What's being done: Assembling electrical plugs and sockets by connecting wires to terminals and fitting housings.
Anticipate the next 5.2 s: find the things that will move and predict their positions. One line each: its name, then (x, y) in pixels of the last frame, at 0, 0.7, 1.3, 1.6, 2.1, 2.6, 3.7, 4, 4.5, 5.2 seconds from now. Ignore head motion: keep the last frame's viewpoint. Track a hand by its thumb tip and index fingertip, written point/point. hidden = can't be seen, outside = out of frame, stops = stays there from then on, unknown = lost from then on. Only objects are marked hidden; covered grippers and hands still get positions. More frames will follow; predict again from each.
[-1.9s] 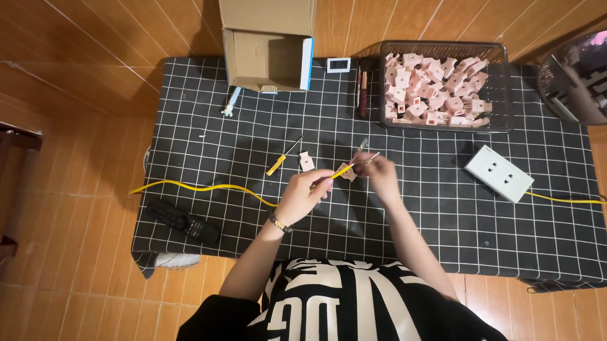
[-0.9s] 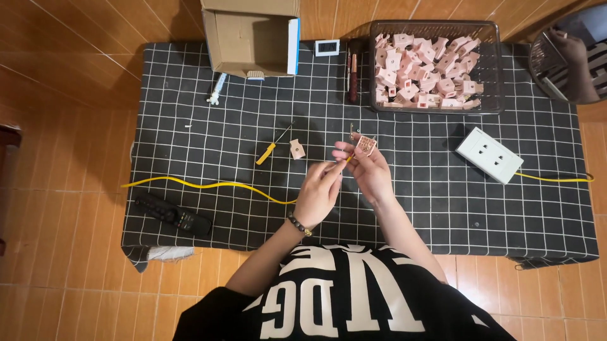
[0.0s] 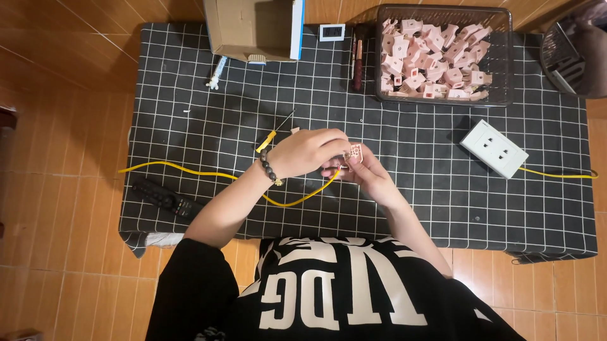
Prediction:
yellow cable with metal prongs: (241, 180) (239, 180) (237, 182) (244, 173) (246, 181) (250, 184) (259, 191) (257, 191) (255, 192) (247, 186)
pink plug housing base: (354, 152) (351, 157) (349, 161) (364, 151) (361, 146) (356, 148) (353, 162) (352, 163) (351, 168) (360, 152)
left hand: (342, 152)/(346, 150) (338, 151)/(344, 153) (344, 157)/(344, 157) (338, 155)/(339, 148) (346, 175)/(346, 172) (351, 180)/(354, 177) (339, 150)/(343, 152) (342, 150)/(343, 152) (342, 151)/(345, 159) (361, 163)/(363, 138)
right hand: (354, 157)/(339, 147) (349, 162)/(342, 174) (342, 165)/(347, 185) (368, 143)/(356, 150) (370, 140)/(355, 135) (364, 143)/(351, 138) (358, 154)/(343, 162) (355, 154)/(343, 165) (351, 163)/(344, 167) (358, 150)/(357, 150)

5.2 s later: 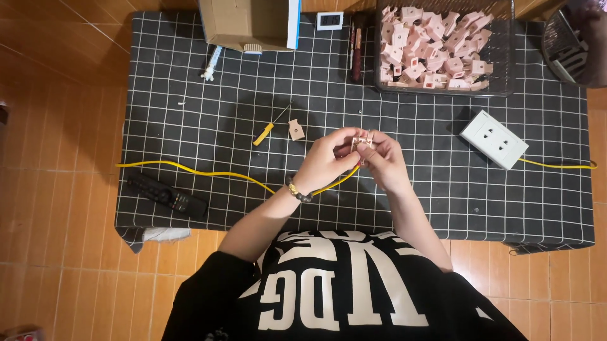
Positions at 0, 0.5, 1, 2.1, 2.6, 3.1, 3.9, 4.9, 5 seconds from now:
pink plug housing base: (361, 145) (362, 148) (366, 147) (367, 149) (366, 150) (365, 151) (366, 156) (373, 152) (373, 151)
pink plug cover: (296, 130) (296, 130) (306, 129) (363, 149) (362, 148) (362, 149) (364, 153) (374, 150) (374, 149)
left hand: (362, 156)/(364, 131) (344, 147)/(347, 124) (306, 136)/(301, 125) (358, 162)/(365, 144) (359, 163)/(367, 146) (358, 163)/(366, 147) (358, 171)/(368, 155) (361, 114)/(364, 108) (362, 116)/(361, 112)
right hand: (359, 142)/(358, 143) (358, 143)/(352, 142) (365, 143)/(357, 140) (364, 142)/(359, 136) (360, 148)/(356, 135) (360, 158)/(359, 134) (358, 165)/(360, 141) (369, 154)/(365, 147) (369, 153)/(366, 148)

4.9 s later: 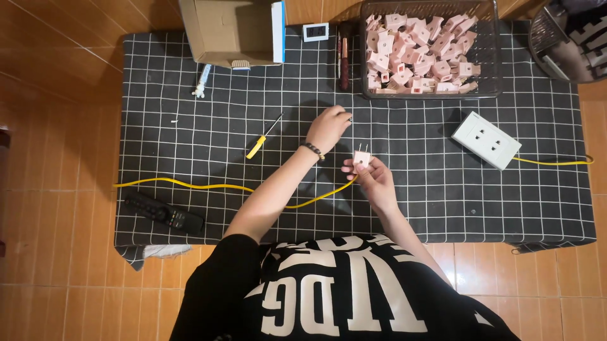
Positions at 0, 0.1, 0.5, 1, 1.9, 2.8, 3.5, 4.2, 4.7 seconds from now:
pink plug housing base: (361, 160) (362, 159) (360, 151) (347, 154) (349, 146) (345, 139) stops
pink plug cover: (361, 159) (362, 158) (360, 151) (347, 153) (349, 145) (344, 138) stops
yellow-handled screwdriver: (263, 138) (263, 138) (263, 138) (263, 138) (263, 138) (318, 155) (330, 152) hidden hidden
left hand: (349, 122)/(351, 117) (350, 124)/(349, 120) (346, 137)/(348, 136) (339, 153)/(343, 150) (304, 147)/(302, 144) (315, 162)/(317, 152) (329, 154)/(318, 160) (343, 152)/(342, 152) (332, 140)/(337, 138)
right hand: (357, 162)/(354, 155) (358, 161)/(355, 156) (357, 156)/(357, 146) (343, 161)/(347, 145) (345, 153)/(345, 148) (341, 143)/(342, 137) stops

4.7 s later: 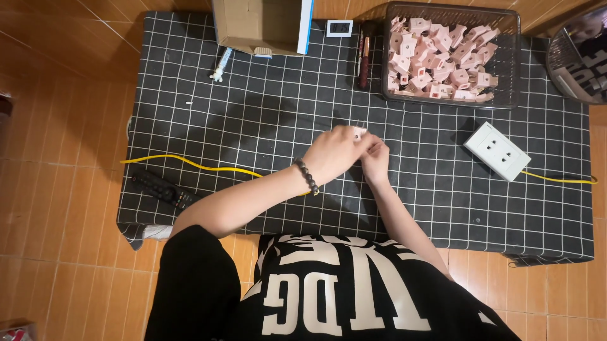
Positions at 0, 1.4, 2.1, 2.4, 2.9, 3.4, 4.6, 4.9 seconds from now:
yellow cable with metal prongs: (249, 171) (243, 169) (234, 168) (234, 167) (235, 165) (227, 165) (245, 166) (237, 175)
pink plug housing base: (359, 134) hidden hidden hidden hidden hidden (371, 135) (362, 150)
pink plug cover: (359, 133) (362, 129) (365, 132) (365, 134) hidden hidden (371, 134) (362, 149)
left hand: (351, 135)/(357, 134) (367, 142)/(368, 144) (370, 137)/(370, 139) (356, 126)/(363, 108) (370, 131)/(368, 132) (369, 146)/(372, 150) (363, 169)/(361, 145) (363, 162)/(361, 145)
right hand: (354, 143)/(357, 137) (359, 141)/(361, 138) (356, 141)/(358, 138) (357, 138)/(359, 136) (355, 142)/(360, 142) (358, 142)/(361, 134) (375, 138)/(369, 137) (374, 148)/(360, 149)

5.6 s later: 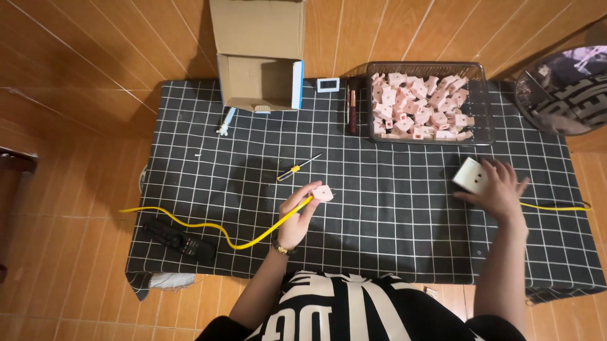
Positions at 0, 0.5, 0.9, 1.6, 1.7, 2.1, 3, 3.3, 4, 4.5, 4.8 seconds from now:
yellow cable with metal prongs: (227, 238) (224, 233) (240, 197) (246, 196) (246, 196) (244, 195) stops
pink plug housing base: (322, 194) (319, 187) (338, 166) (349, 162) stops
pink plug cover: (322, 193) (319, 186) (338, 168) (349, 165) stops
white socket box with yellow cord: (484, 183) (425, 168) (357, 168) (363, 165) stops
left hand: (320, 199)/(318, 183) (314, 189)/(317, 175) (339, 168)/(342, 156) (353, 170)/(355, 151) (352, 171)/(356, 152) (352, 172)/(355, 150) (353, 172)/(355, 142) (350, 179)/(344, 147) stops
right hand: (450, 199)/(479, 156) (411, 188)/(428, 150) (349, 188)/(357, 151) (407, 281)/(415, 275) outside unknown

